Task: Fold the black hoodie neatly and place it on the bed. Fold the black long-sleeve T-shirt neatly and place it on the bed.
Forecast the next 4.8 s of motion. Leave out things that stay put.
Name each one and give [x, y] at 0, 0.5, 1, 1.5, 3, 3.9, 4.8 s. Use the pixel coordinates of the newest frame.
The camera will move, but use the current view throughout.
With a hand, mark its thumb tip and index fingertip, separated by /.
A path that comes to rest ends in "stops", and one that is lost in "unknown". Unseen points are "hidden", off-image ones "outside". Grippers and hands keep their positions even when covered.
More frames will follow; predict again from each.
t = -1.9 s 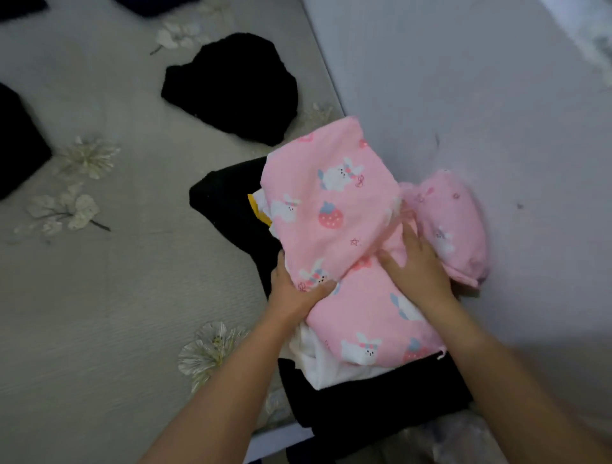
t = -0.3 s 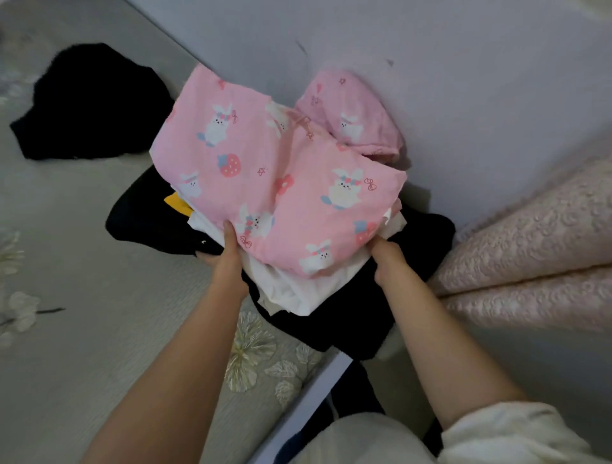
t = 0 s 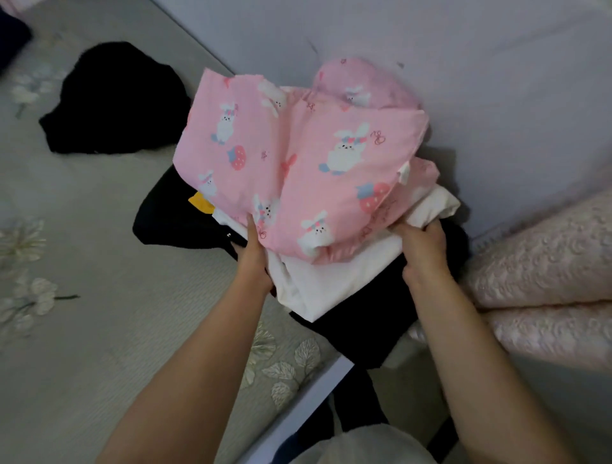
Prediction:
stack of folded clothes with pink bunny-print top layer: [301, 201] [311, 205] [336, 203] [331, 200] hidden hidden hidden
black long-sleeve T-shirt: outside outside outside outside outside outside [13, 395]
left hand: [254, 213]/[267, 227] [269, 239]/[237, 241] [217, 206]/[192, 205] [214, 195]/[199, 197] outside outside outside
right hand: [388, 221]/[406, 203] [429, 253]/[445, 231] [244, 183]/[243, 139] [246, 200]/[247, 158] outside outside outside

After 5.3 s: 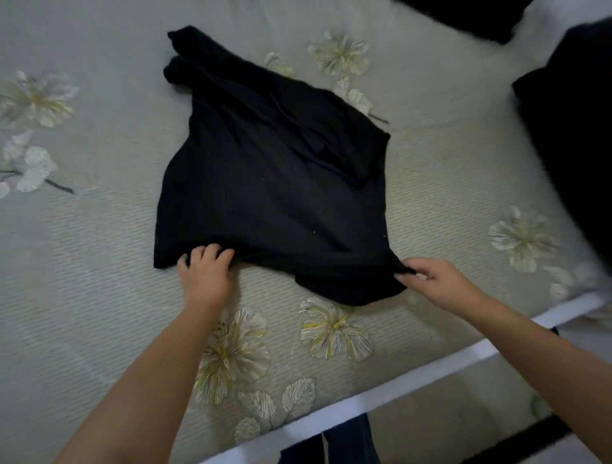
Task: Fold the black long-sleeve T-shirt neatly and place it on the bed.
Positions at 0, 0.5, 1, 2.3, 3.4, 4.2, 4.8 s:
black long-sleeve T-shirt: [282, 182] [275, 245] hidden [204, 255] [197, 200] [189, 186] outside
left hand: [230, 263]/[227, 246] [149, 184]/[150, 200] unknown
right hand: [392, 278]/[382, 277] [385, 171]/[387, 180] unknown

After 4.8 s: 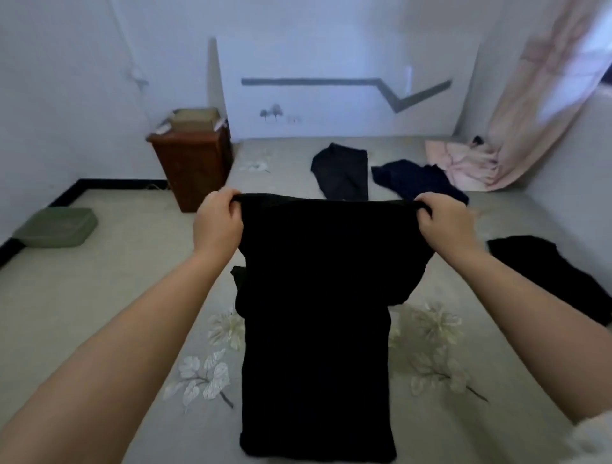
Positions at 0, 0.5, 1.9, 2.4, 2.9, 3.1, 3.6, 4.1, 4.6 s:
black long-sleeve T-shirt: [320, 320] [370, 378] outside [267, 458] outside outside outside [276, 442] [268, 438]
left hand: [230, 197]/[238, 191] outside [128, 360]/[127, 358] [201, 322]/[196, 319] [222, 376]/[213, 350] [203, 369]/[200, 364] [203, 350]/[198, 331] outside/[261, 432] outside
right hand: [422, 204]/[415, 201] outside [326, 339]/[331, 335] [320, 316]/[320, 315] [305, 367]/[322, 343] [325, 362]/[334, 365] [330, 337]/[347, 325] outside outside

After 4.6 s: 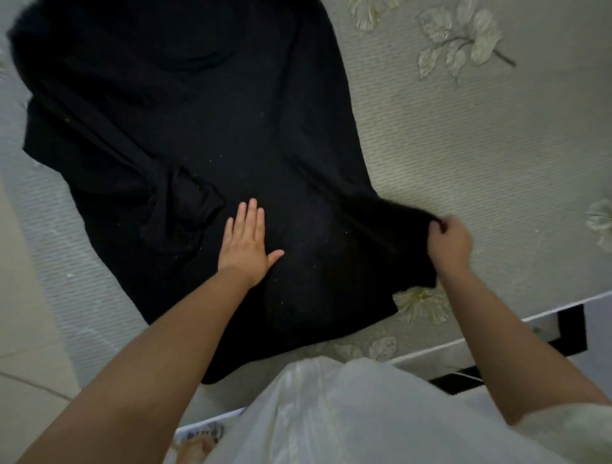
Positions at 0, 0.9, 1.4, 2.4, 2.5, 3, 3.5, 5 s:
black long-sleeve T-shirt: [234, 177] [246, 212] [265, 185] [265, 185] [265, 185] [239, 182] [239, 203] [249, 195]
left hand: [281, 245]/[254, 204] outside [36, 281]/outside [36, 260]/[40, 253] [46, 253]/[46, 243] [92, 150]/[71, 115] [160, 165]/[152, 162] [87, 157]/[82, 102]
right hand: [435, 222]/[436, 226] outside [115, 171]/[124, 146] [117, 152]/[108, 123] [172, 129]/[160, 94] [271, 128]/[267, 70] [348, 117]/[325, 86] [343, 105]/[316, 68]

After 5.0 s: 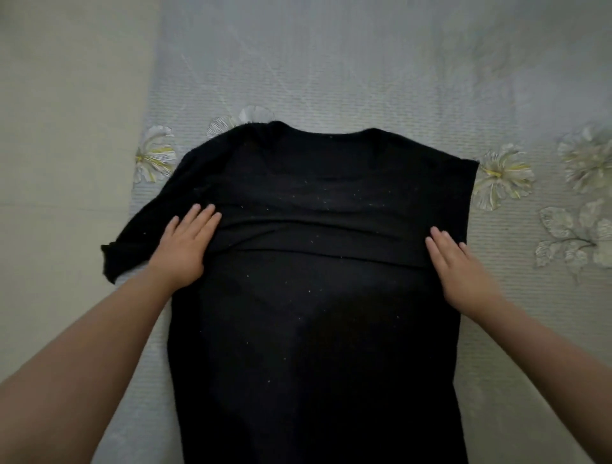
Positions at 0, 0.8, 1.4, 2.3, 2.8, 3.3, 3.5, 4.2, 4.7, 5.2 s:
black long-sleeve T-shirt: [316, 311] [313, 271] [315, 315] [320, 299] [318, 299] [329, 294] [324, 294] [321, 296] [321, 348] [314, 411]
left hand: [196, 253]/[214, 207] [109, 252]/[109, 255] [266, 278]/[290, 264] [187, 160]/[188, 174] [196, 189]/[190, 174] [218, 183]/[217, 160] [248, 230]/[229, 212] [259, 426]/[243, 375] outside outside
right hand: [451, 271]/[431, 230] [213, 270]/[207, 230] [410, 225]/[404, 213] [467, 260]/[479, 259] [401, 263]/[412, 267] [443, 205]/[461, 184] [402, 234]/[413, 213] [441, 437]/[462, 409] outside outside

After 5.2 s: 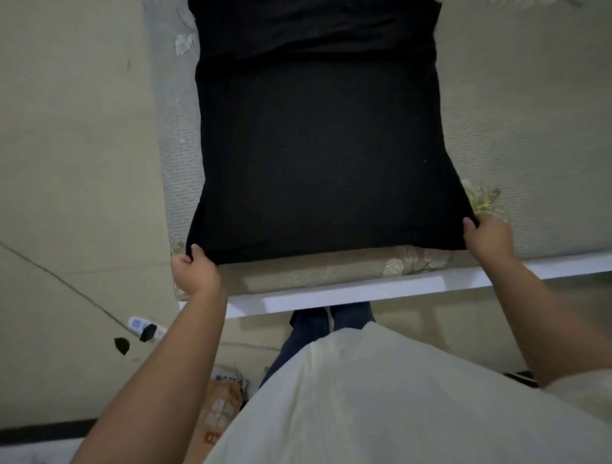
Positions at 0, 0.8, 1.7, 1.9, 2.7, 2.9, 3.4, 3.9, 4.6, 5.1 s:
black long-sleeve T-shirt: [320, 110] [319, 138] [316, 137] [314, 131] [330, 149] [323, 127] [327, 115] [321, 118] [251, 97] [258, 104]
left hand: [191, 247]/[198, 258] [211, 282]/[190, 268] [277, 285]/[275, 257] [256, 274]/[265, 259] [254, 114]/[253, 107] [223, 39]/[230, 44] [275, 85]/[259, 64] [284, 135]/[263, 110] [156, 174]/[146, 159] [243, 181]/[238, 146]
right hand: [467, 218]/[469, 227] [484, 237]/[492, 240] [453, 265]/[438, 252] [455, 240]/[443, 229] [485, 103]/[479, 103] [474, 40]/[466, 43] [445, 67]/[460, 74] [413, 140]/[430, 142] [199, 148]/[212, 117] [293, 177]/[280, 150]

